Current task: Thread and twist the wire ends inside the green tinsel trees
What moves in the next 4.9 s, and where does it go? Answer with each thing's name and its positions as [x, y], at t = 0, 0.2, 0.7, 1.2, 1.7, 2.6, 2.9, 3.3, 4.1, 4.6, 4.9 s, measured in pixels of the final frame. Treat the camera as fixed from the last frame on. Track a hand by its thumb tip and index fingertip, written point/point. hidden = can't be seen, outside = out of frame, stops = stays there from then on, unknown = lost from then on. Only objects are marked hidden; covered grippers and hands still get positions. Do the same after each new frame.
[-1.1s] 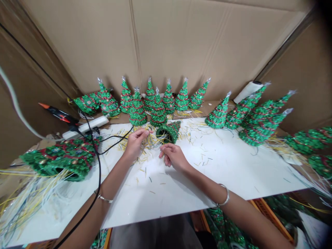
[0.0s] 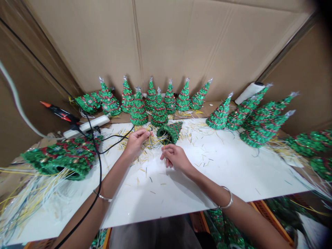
bundle of yellow and white wires: [156, 140] [157, 141] [158, 140] [161, 140] stops
left hand: [150, 133]/[151, 134] [150, 133]/[151, 135] [156, 136]/[156, 138] [160, 138]/[161, 139] stops
right hand: [163, 151]/[163, 151] [164, 150]/[166, 148] [163, 146]/[161, 147] [163, 140]/[164, 141] [164, 141]/[163, 141] [163, 141]/[164, 141] [163, 141]/[164, 141] [163, 141]/[164, 141] [164, 143]/[163, 144] stops

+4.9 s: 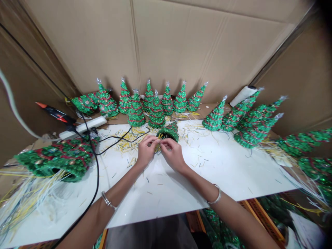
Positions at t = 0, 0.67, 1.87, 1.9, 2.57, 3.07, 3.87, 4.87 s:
left hand: [159, 140]/[160, 142] [160, 141]/[158, 142] [157, 137]/[153, 139] [156, 137]/[153, 139] [155, 142]/[156, 145] [155, 144]/[155, 147] [157, 143]/[156, 146] [158, 140]/[156, 142]
right hand: [162, 144]/[159, 145] [158, 143]/[155, 146] [157, 146]/[158, 151] [157, 146]/[158, 152] [156, 148]/[158, 153] [157, 148]/[157, 155] [157, 147]/[153, 147] [159, 143]/[159, 148]

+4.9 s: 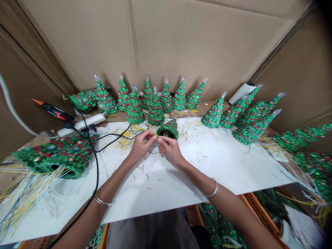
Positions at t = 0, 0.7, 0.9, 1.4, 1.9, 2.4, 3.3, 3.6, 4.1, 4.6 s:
left hand: [157, 137]/[156, 138] [156, 136]/[153, 136] [155, 135]/[152, 135] [139, 126]/[137, 129] [153, 138]/[157, 132] [156, 141]/[158, 138] [149, 135]/[152, 133] [152, 141]/[154, 139] [153, 139]/[152, 142] [154, 137]/[152, 142]
right hand: [159, 139]/[158, 145] [158, 140]/[156, 142] [158, 139]/[156, 142] [159, 139]/[157, 143] [159, 139]/[157, 141] [159, 138]/[158, 142] [157, 141]/[155, 145] [157, 142]/[154, 146] [158, 145]/[157, 152] [156, 144]/[154, 149]

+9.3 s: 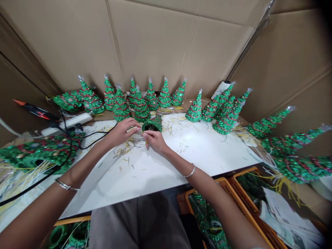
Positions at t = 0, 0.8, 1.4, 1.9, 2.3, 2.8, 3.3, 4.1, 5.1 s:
left hand: [141, 129]/[140, 129] [141, 129]/[138, 130] [139, 130]/[138, 132] [139, 129]/[140, 133] [140, 128]/[140, 133] [140, 129]/[141, 135] [142, 130]/[140, 134] [133, 128]/[134, 123] [146, 132]/[143, 131]

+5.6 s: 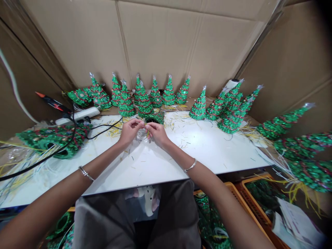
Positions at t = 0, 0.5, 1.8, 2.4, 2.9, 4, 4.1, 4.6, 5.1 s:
left hand: [144, 122]/[142, 124] [141, 127]/[145, 127] [138, 133]/[138, 132] [140, 133]/[140, 135] [136, 133]/[140, 130] [136, 132]/[137, 127] [137, 133]/[138, 128] [135, 129]/[137, 128] [136, 128]/[138, 129]
right hand: [144, 125]/[144, 128] [143, 127]/[144, 131] [143, 131]/[139, 132] [143, 132]/[138, 132] [143, 130]/[139, 131] stops

